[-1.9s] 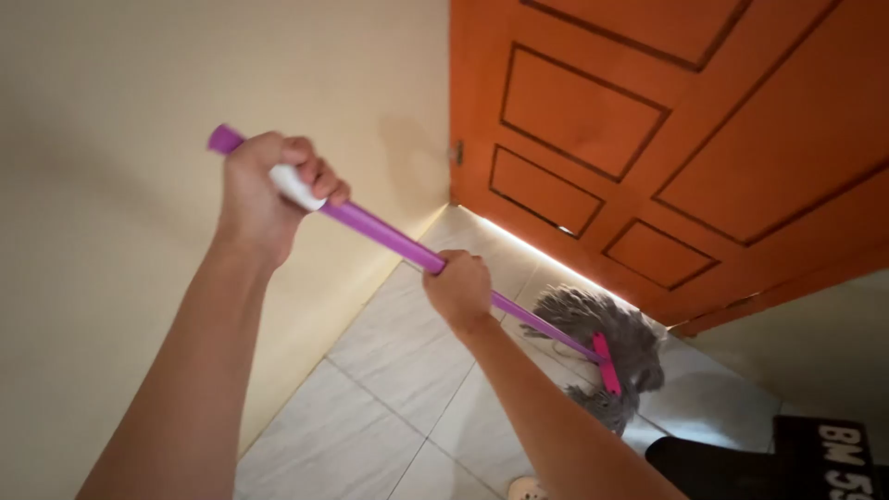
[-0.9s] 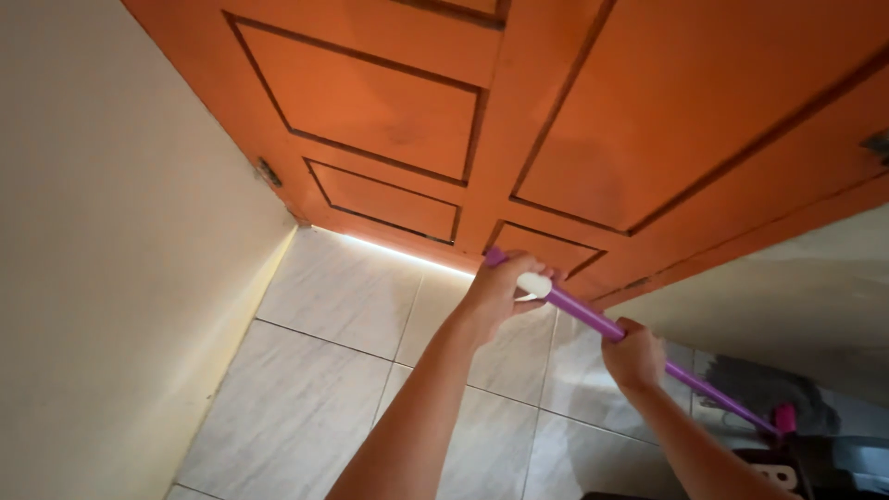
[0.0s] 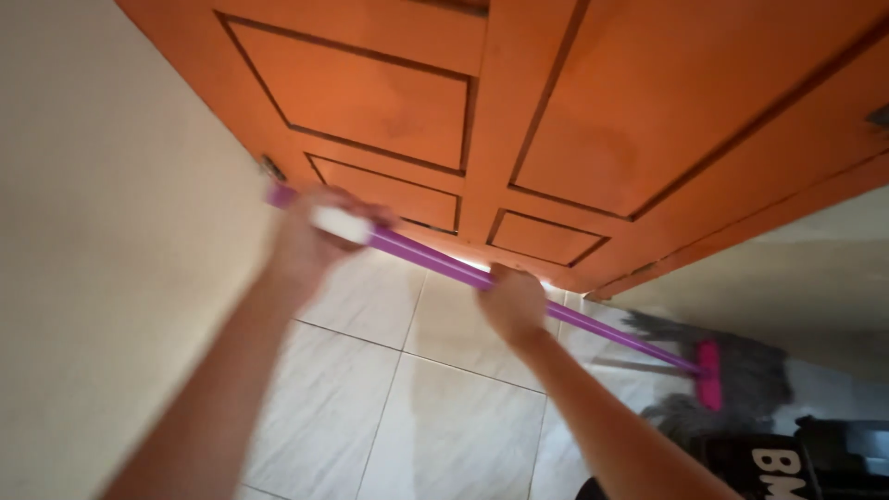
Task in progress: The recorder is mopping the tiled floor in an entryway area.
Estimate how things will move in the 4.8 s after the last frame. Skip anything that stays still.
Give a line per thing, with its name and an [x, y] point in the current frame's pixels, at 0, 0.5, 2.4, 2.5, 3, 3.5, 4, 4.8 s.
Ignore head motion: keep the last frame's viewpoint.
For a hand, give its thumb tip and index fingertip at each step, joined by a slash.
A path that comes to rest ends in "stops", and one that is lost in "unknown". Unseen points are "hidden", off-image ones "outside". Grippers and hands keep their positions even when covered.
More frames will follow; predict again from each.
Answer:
purple-handled string mop: [576, 319] [647, 328] [477, 354] [510, 360] [713, 378] [446, 341] [625, 397] [431, 368]
left hand: [332, 194]/[346, 200] [427, 226]/[443, 239] [109, 233]/[119, 211] unknown
right hand: [484, 277]/[489, 278] [544, 297]/[547, 301] [305, 329]/[323, 330] [371, 332]/[385, 329] [608, 349]/[617, 354] [332, 308]/[350, 316] [513, 364]/[521, 371] [272, 344]/[287, 345]

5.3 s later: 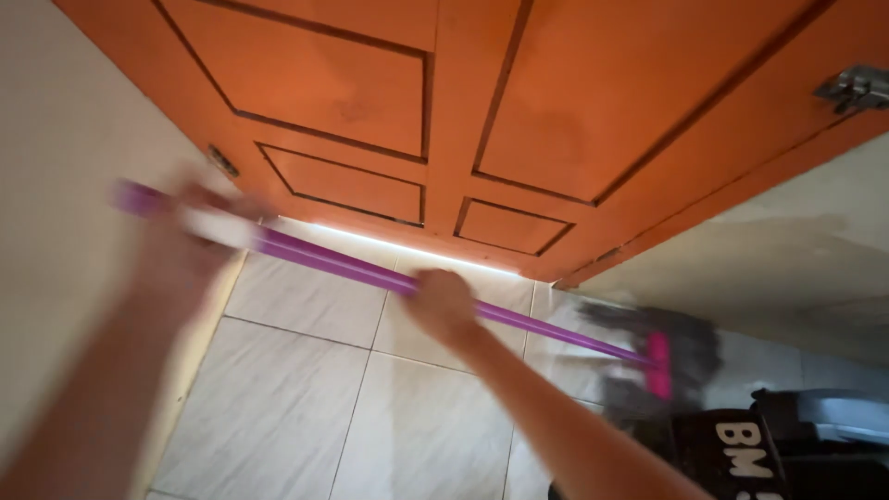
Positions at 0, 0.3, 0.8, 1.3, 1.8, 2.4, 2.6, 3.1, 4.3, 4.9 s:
purple-handled string mop: [528, 324] [669, 333] [402, 318] [514, 320] [602, 315] [385, 322] [472, 305] [608, 321] outside outside
left hand: [190, 179]/[212, 194] [474, 256]/[490, 272] [76, 210]/[122, 218] [166, 215]/[174, 220] [375, 238]/[384, 256] outside [83, 190]/[103, 206] [418, 267]/[426, 278] outside outside
right hand: [404, 290]/[416, 294] [571, 325]/[581, 330] [228, 301]/[243, 307] [379, 294]/[395, 300] [501, 303]/[514, 311] [222, 311]/[233, 314] [350, 287]/[359, 285] [523, 318]/[535, 324] outside outside

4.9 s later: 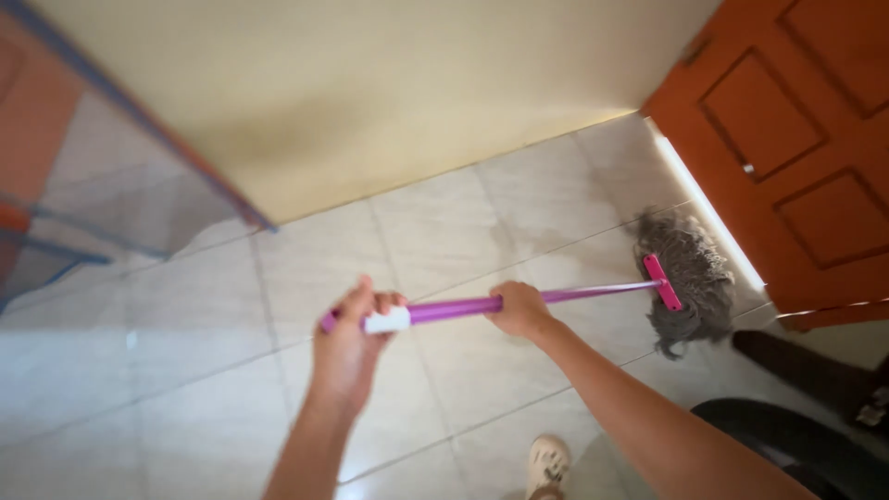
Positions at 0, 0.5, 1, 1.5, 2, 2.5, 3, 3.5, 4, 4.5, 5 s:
purple-handled string mop: [576, 293] [336, 371] [479, 295] [615, 286] [339, 394] [305, 413] [548, 346] [546, 345] [261, 447] [404, 374] [541, 300]
left hand: [364, 276]/[366, 311] [14, 309]/[15, 365] [295, 224]/[302, 265] [527, 259]/[527, 289] [54, 364]/[58, 424] outside [351, 317]/[351, 351] [382, 338]/[398, 361] outside [166, 416]/[205, 432] [427, 317]/[444, 328]
right hand: [485, 310]/[491, 306] [175, 382]/[212, 370] [370, 291]/[375, 287] [530, 291]/[543, 291] [216, 395]/[257, 386] [153, 415]/[176, 418] [422, 347]/[433, 352] [451, 358]/[463, 354] [109, 469]/[145, 457] [288, 412]/[306, 409] [480, 325]/[490, 319]

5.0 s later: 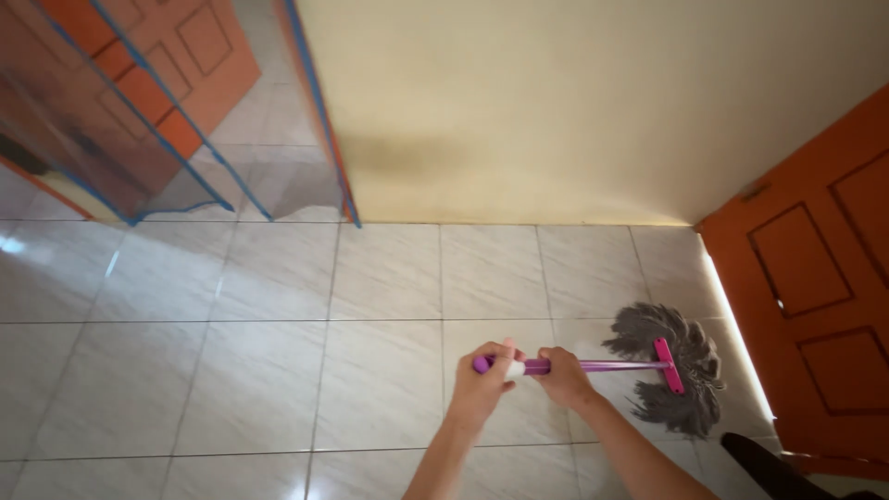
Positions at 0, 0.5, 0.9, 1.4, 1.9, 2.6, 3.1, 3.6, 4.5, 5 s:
purple-handled string mop: [604, 365] [264, 400] [226, 382] [496, 275] [521, 283] [173, 304] [402, 238] [462, 243] outside [260, 245]
left hand: [507, 344]/[516, 359] outside/[2, 397] outside [374, 266]/[392, 283] [400, 274]/[413, 284] outside [252, 184]/[273, 209] [354, 220]/[360, 242] outside outside
right hand: [529, 373]/[540, 371] [143, 404]/[164, 405] [76, 418]/[93, 416] [428, 300]/[433, 304] [455, 310]/[464, 310] outside [323, 242]/[330, 242] [407, 267]/[419, 268] outside [140, 235]/[162, 236]

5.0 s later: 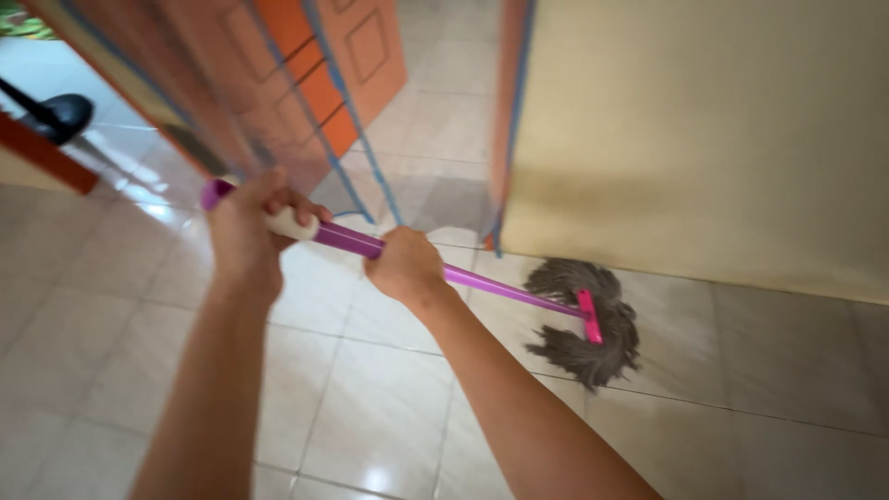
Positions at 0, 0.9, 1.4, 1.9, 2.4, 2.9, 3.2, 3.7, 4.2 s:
purple-handled string mop: [493, 286] [578, 344] [221, 452] [365, 462] [728, 489] outside outside outside outside
left hand: [277, 174]/[273, 203] [407, 278]/[407, 311] outside [31, 401]/[30, 445] [587, 450]/[595, 483] [182, 456]/[212, 481] outside outside [349, 458]/[349, 480]
right hand: [367, 258]/[382, 259] [475, 333]/[481, 330] [99, 426]/[120, 423] [221, 428]/[239, 424] [604, 450]/[619, 447] [314, 471]/[338, 469] outside outside [439, 479]/[450, 479]

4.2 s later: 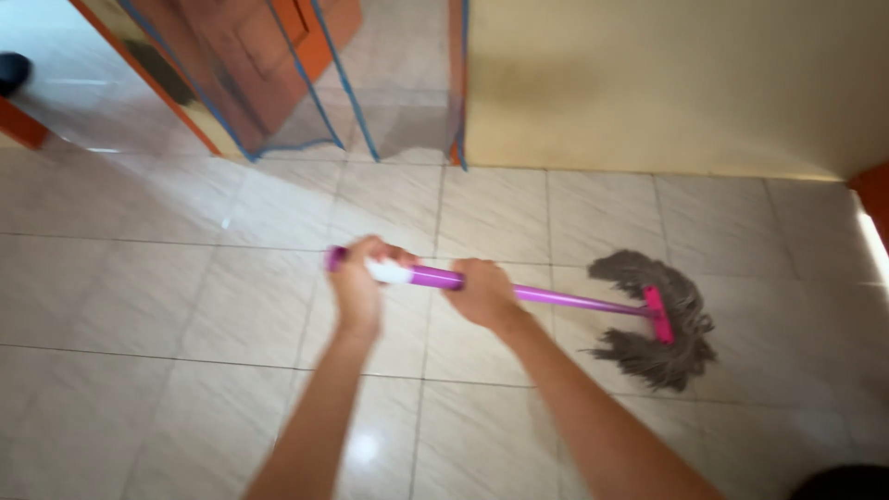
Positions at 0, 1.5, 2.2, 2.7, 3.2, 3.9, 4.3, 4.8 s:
purple-handled string mop: [558, 299] [365, 413] [700, 477] outside outside [627, 451] [493, 456] [84, 497]
left hand: [375, 241]/[378, 256] outside [539, 476]/[551, 495] outside outside [469, 459]/[479, 478] [273, 451]/[289, 486] outside
right hand: [444, 287]/[453, 289] [149, 403]/[170, 396] [590, 465]/[595, 463] [100, 487]/[126, 477] outside [510, 432]/[529, 428] [385, 438]/[396, 426] outside

